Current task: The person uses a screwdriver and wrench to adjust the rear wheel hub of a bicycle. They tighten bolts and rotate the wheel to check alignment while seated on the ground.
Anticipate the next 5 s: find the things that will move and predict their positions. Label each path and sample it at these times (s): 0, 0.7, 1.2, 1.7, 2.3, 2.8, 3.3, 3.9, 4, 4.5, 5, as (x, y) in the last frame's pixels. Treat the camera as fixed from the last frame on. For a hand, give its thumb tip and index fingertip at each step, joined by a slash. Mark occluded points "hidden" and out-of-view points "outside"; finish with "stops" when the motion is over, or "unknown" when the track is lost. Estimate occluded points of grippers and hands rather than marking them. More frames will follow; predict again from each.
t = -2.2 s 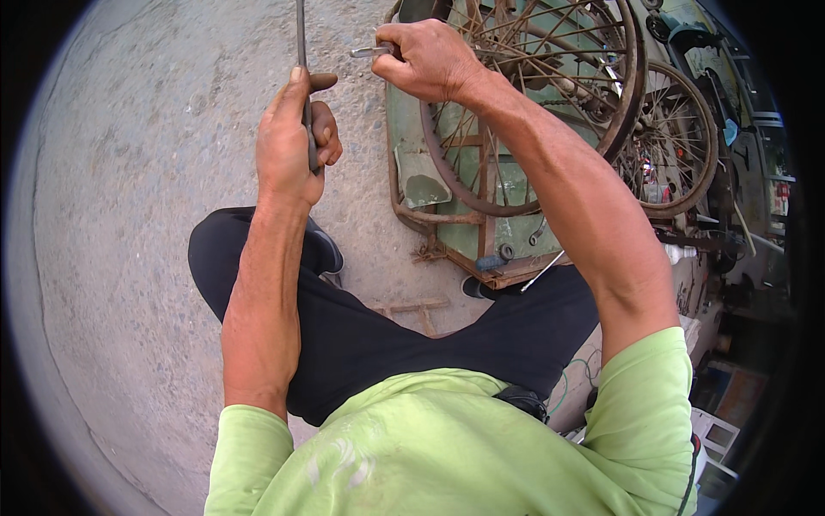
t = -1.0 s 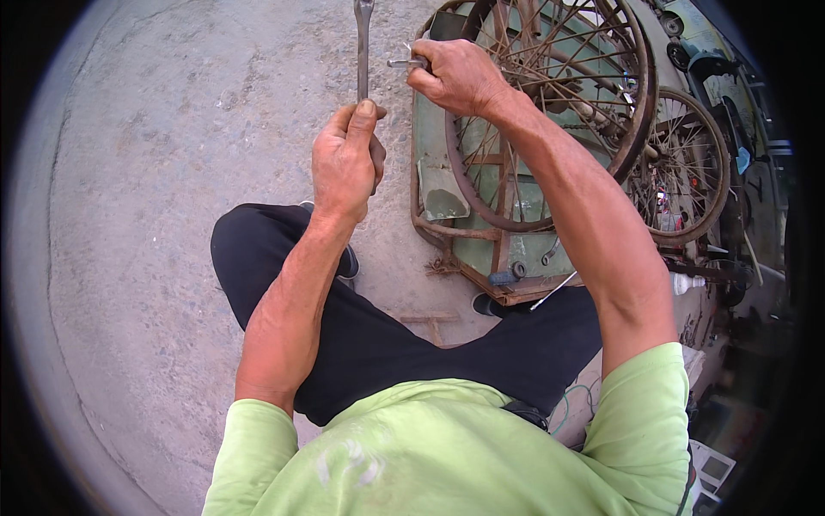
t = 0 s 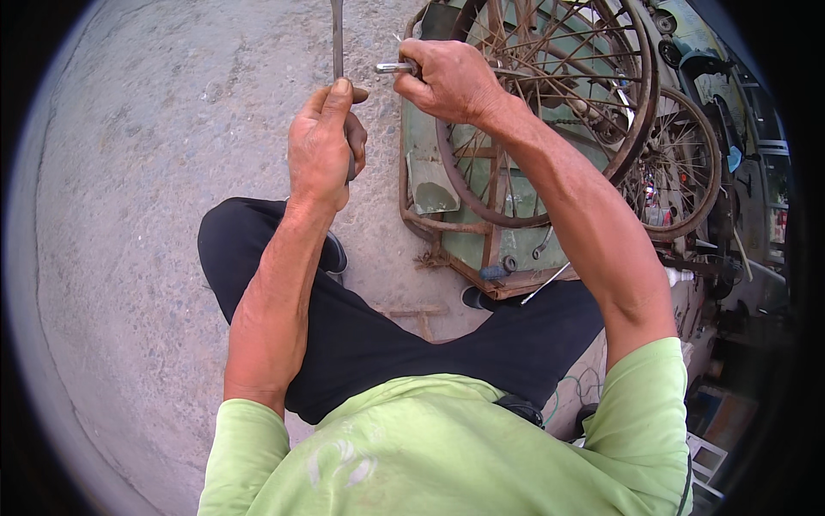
long ratchet wrench: (339, 70) (317, 51) (314, 48) (318, 89) (329, 103) (338, 94) (355, 80) (343, 61) (341, 57) (322, 49) (318, 51)
metal bar tool with shiny tip: (405, 67) (394, 69) (394, 98) (418, 75) (417, 68) (417, 62) (402, 90) (396, 98) (395, 99) (389, 107) (400, 79)
left hand: (342, 80)/(366, 97) (317, 59)/(347, 74) (311, 59)/(343, 71) (309, 62)/(342, 71) (325, 76)/(353, 83) (360, 103)/(381, 124) (355, 88)/(376, 109) (345, 71)/(368, 92) (343, 67)/(368, 87) (323, 57)/(352, 73) (317, 61)/(350, 75)
right hand: (397, 77)/(411, 66) (393, 82)/(407, 67) (397, 106)/(412, 98) (414, 83)/(426, 77) (413, 74)/(427, 67) (405, 70)/(418, 63) (394, 101)/(410, 90) outside/(447, 8) outside (370, 117)/(386, 104) (395, 87)/(412, 80)

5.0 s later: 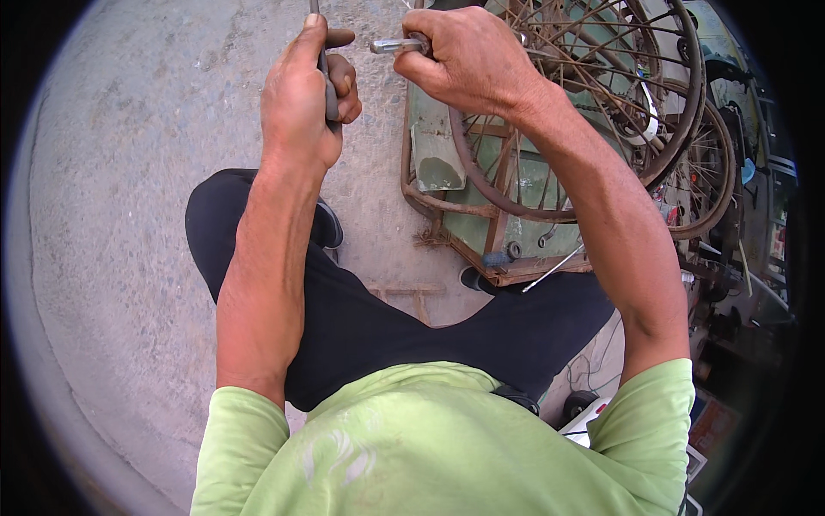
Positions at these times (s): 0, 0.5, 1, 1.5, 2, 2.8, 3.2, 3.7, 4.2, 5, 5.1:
long ratchet wrench: (314, 10) (324, 53) (314, 30) (340, 57) (328, 30) (320, 12) (318, 13) (329, 20) (330, 26) (369, 61) (380, 66)
metal bar tool with shiny tip: (411, 45) (433, 26) (429, 22) (427, 20) (413, 116) (397, 69) (410, 69) (434, 30) (430, 30) (417, 22) (418, 20)
left hand: (312, 21)/(352, 38) (315, 25)/(357, 40) (314, 44)/(352, 64) (346, 68)/(376, 91) (328, 39)/(357, 64) (318, 21)/(354, 44) (314, 26)/(353, 45) (323, 30)/(360, 54) (323, 38)/(361, 61) (370, 72)/(393, 97) (380, 77)/(401, 102)
right hand: (405, 54)/(425, 47) (428, 33)/(446, 32) (426, 33)/(445, 31) (418, 29)/(430, 23) (404, 125)/(418, 108) (390, 73)/(397, 55) (404, 79)/(419, 65) (426, 37)/(442, 34) (424, 39)/(442, 36) (415, 31)/(429, 23) (414, 30)/(428, 21)

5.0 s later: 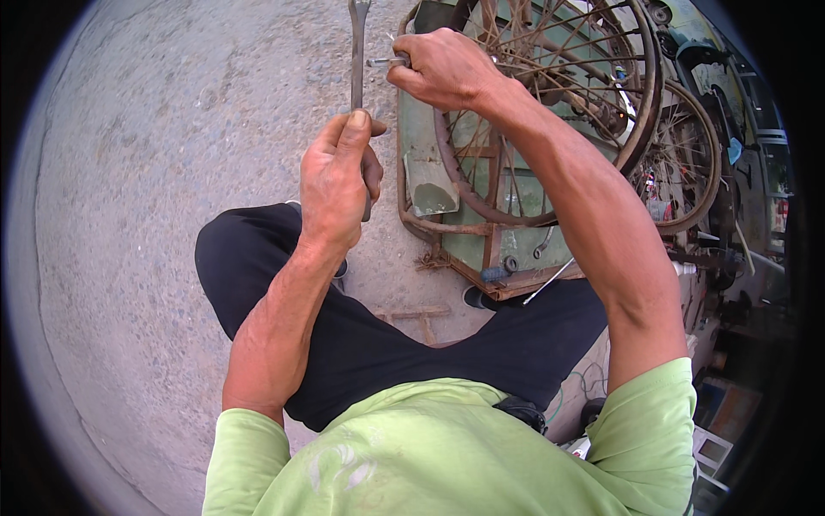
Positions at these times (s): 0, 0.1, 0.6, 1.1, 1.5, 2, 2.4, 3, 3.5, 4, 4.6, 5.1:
long ratchet wrench: (357, 101) (367, 104) (356, 99) (353, 97) (327, 89) (338, 89) (341, 91) (344, 91) (324, 88) (337, 89) (319, 85) (324, 86)
left hand: (358, 111)/(380, 131) (367, 114)/(388, 135) (345, 106)/(369, 128) (355, 105)/(376, 131) (327, 96)/(354, 117) (336, 100)/(363, 119) (342, 100)/(365, 122) (342, 102)/(368, 122) (325, 99)/(358, 115) (339, 99)/(366, 119) (321, 95)/(354, 111) (320, 97)/(354, 113)

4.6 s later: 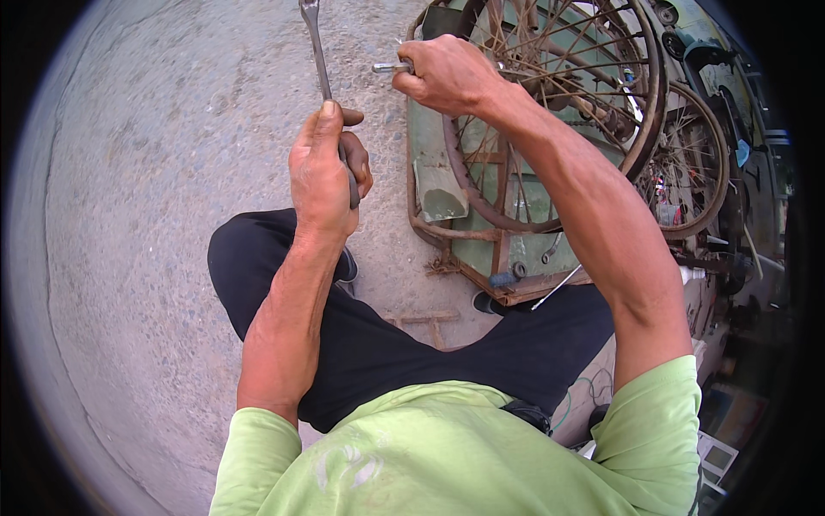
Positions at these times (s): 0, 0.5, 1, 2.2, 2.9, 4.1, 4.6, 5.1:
long ratchet wrench: (326, 94) (332, 95) (373, 99) (306, 34) (394, 59) (380, 75) (377, 72) (374, 60)
metal bar tool with shiny tip: (402, 67) (403, 68) (404, 67) (425, 161) (498, 176) (426, 129) (427, 106) (394, 128)
left hand: (329, 104)/(362, 119) (328, 106)/(361, 121) (366, 108)/(393, 130) (311, 43)/(348, 55) (399, 63)/(417, 83) (382, 82)/(402, 100) (378, 79)/(399, 99) (373, 70)/(392, 82)
right hand: (401, 75)/(418, 67) (401, 74)/(418, 69) (400, 76)/(418, 69) (401, 176)/(430, 177) (469, 183)/(485, 186) (414, 136)/(422, 119) (422, 119)/(421, 102) (399, 131)/(401, 111)

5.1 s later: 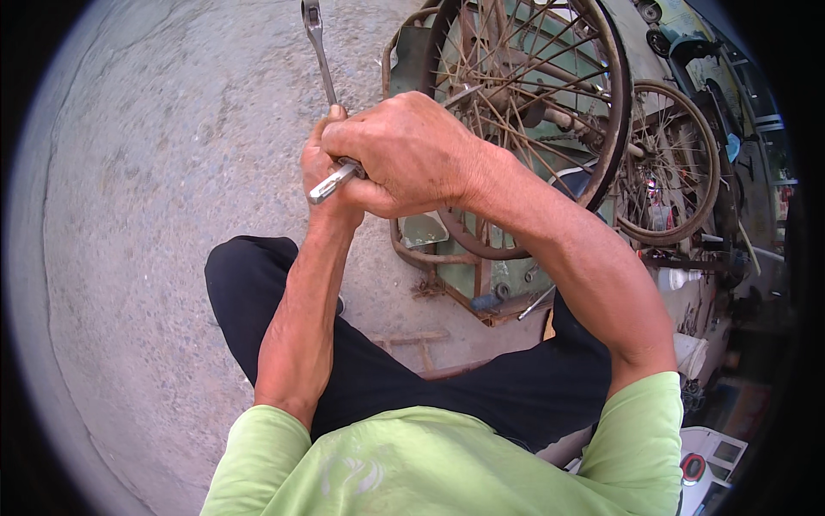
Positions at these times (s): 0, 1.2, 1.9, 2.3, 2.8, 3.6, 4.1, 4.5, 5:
long ratchet wrench: (331, 98) (327, 153) (308, 153) (311, 150) (296, 153) (336, 160) (341, 160) (301, 157) (286, 161)
metal bar tool with shiny tip: (348, 170) (375, 108) (375, 105) (375, 109) (370, 107) (369, 113) (375, 107) (367, 109) (370, 113)
left hand: (331, 109)/(351, 119) (331, 172)/(358, 185) (306, 178)/(345, 188) (316, 174)/(352, 188) (296, 174)/(339, 182) (322, 175)/(355, 195) (339, 172)/(368, 196) (297, 174)/(336, 188) (289, 179)/(327, 197)
right hand: (352, 173)/(354, 152) (373, 117)/(387, 108) (370, 116)/(384, 104) (373, 120)/(387, 107) (369, 117)/(386, 105) (370, 121)/(385, 108) (372, 117)/(385, 103) (368, 119)/(381, 107) (371, 124)/(386, 108)

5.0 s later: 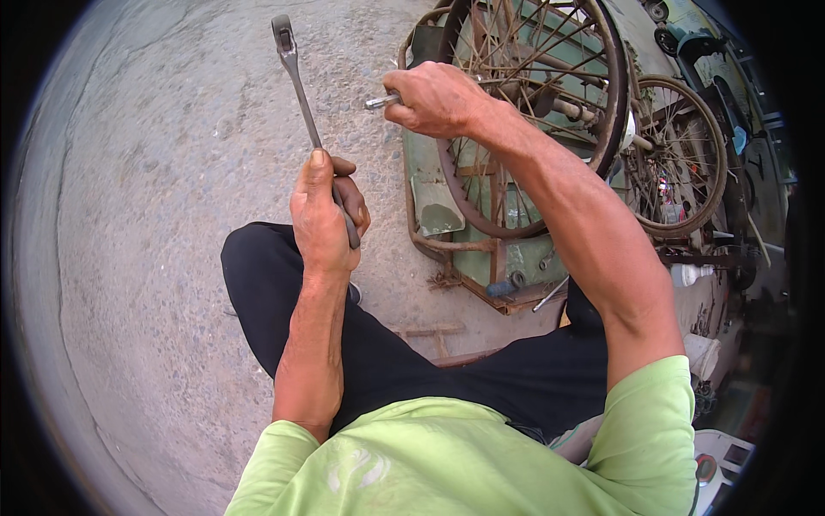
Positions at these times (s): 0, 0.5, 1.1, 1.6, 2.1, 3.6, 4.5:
long ratchet wrench: (314, 137) (296, 131) (299, 130) (309, 130) hidden (332, 130) (334, 133)
metal bar tool with shiny tip: (391, 99) (417, 204) (523, 15) (513, 39) (531, 43) (518, 68) (518, 47)
left hand: (317, 152)/(352, 172) (293, 142)/(332, 156) (297, 143)/(336, 156) (306, 142)/(343, 154) unknown
right hand: (391, 109)/(405, 95) (399, 215)/(406, 192) outside outside outside outside outside

